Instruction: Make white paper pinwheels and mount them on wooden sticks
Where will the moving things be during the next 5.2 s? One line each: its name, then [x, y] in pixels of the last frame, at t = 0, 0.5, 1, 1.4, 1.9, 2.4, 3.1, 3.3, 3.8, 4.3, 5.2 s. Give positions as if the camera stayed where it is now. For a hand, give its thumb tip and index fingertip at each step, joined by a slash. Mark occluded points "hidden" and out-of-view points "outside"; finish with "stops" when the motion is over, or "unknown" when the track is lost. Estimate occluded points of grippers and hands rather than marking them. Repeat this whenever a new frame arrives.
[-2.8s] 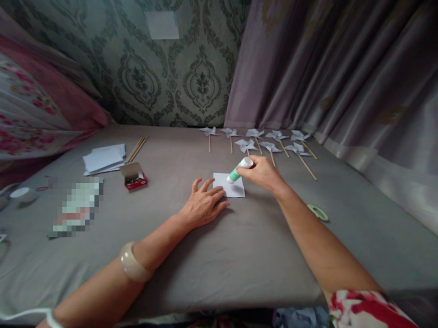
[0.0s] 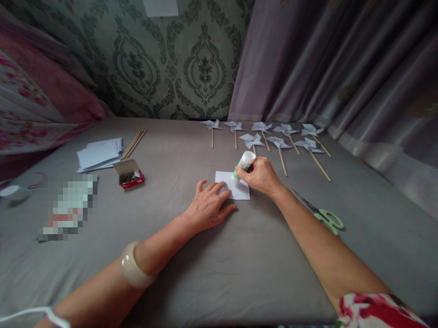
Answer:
green and white glue stick: [243, 167] [236, 171] stops
right hand: [236, 169]/[243, 174] [231, 174]/[237, 178] [234, 176]/[240, 179] [234, 178]/[236, 178] stops

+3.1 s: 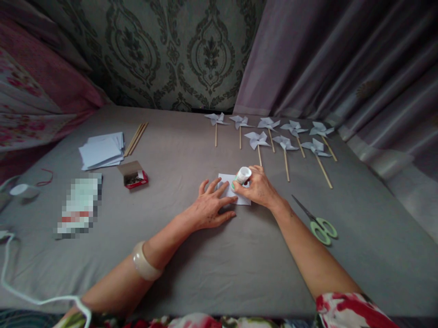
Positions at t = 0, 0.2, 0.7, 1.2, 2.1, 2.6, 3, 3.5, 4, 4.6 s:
green and white glue stick: [242, 179] [238, 178] [240, 176] [241, 180] [239, 179] [238, 178] [258, 165] [261, 164] [265, 161] [246, 157]
left hand: [234, 215]/[237, 200] [234, 215]/[237, 201] [234, 215]/[237, 201] [234, 215]/[237, 201] [234, 215]/[237, 201] [234, 215]/[237, 201] [234, 214]/[236, 198] [230, 207]/[227, 201] [224, 197]/[222, 196] [211, 180]/[207, 181]
right hand: [234, 181]/[237, 184] [234, 181]/[237, 183] [234, 180]/[238, 183] [234, 182]/[238, 184] [233, 182]/[237, 184] [233, 180]/[238, 183] [254, 163]/[256, 167] [252, 163]/[261, 170] [256, 160]/[265, 169] [254, 153]/[248, 156]

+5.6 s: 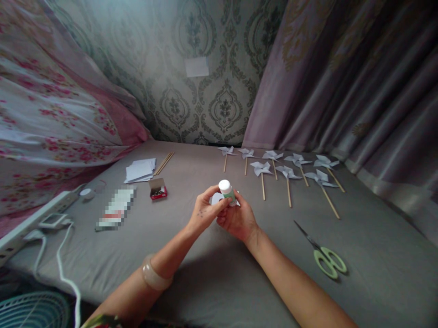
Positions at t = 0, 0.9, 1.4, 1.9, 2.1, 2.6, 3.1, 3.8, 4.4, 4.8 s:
green and white glue stick: [227, 192] [161, 175] [169, 184] stops
left hand: [231, 199]/[228, 192] [169, 177]/[164, 173] [173, 183]/[167, 183] [174, 184]/[170, 183] [173, 185]/[169, 182] [173, 186]/[170, 181] [169, 187]/[165, 184] [213, 204]/[215, 204] [214, 209]/[215, 207] [219, 215]/[218, 206]
right hand: [231, 191]/[225, 200] [238, 192]/[236, 195] [236, 196]/[236, 198] [236, 197]/[235, 198] [236, 196]/[235, 199] [237, 197]/[235, 199] [239, 199]/[239, 197] [237, 213]/[237, 200] [238, 209]/[236, 198] [239, 207]/[235, 198]

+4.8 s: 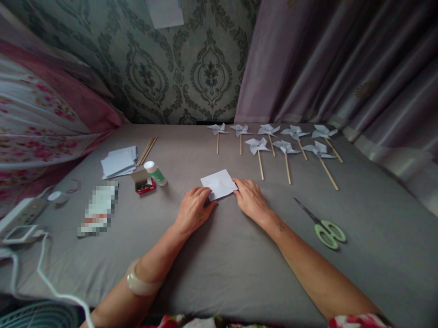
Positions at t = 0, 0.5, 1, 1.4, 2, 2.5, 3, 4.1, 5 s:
left hand: [215, 202]/[213, 193] [215, 199]/[216, 200] [215, 203]/[214, 205] [214, 202]/[214, 202] [212, 201]/[217, 202] [214, 202]/[218, 200] stops
right hand: [236, 191]/[231, 182] [230, 195]/[226, 188] [219, 204]/[219, 206] [220, 202]/[220, 206] [221, 199]/[221, 203] stops

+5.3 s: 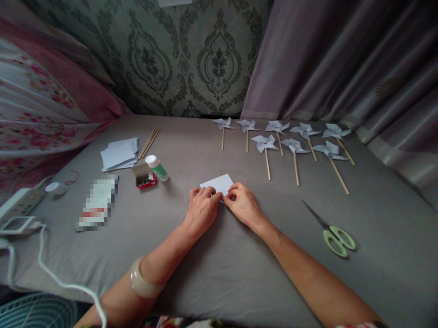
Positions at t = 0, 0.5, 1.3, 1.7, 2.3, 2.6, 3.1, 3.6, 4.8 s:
left hand: [219, 199]/[223, 199] [217, 200]/[222, 200] [217, 203]/[221, 203] [217, 203]/[220, 204] [225, 206]/[228, 204] [220, 202]/[223, 203] [208, 194]/[213, 194] [208, 196]/[212, 197] [216, 198]/[219, 197]
right hand: [225, 196]/[225, 202] [229, 196]/[226, 196] [228, 197]/[220, 196] [229, 194]/[221, 194] [244, 186]/[237, 183] [245, 186]/[237, 182] [233, 196]/[224, 192] [222, 203]/[224, 205] [226, 193]/[225, 197]

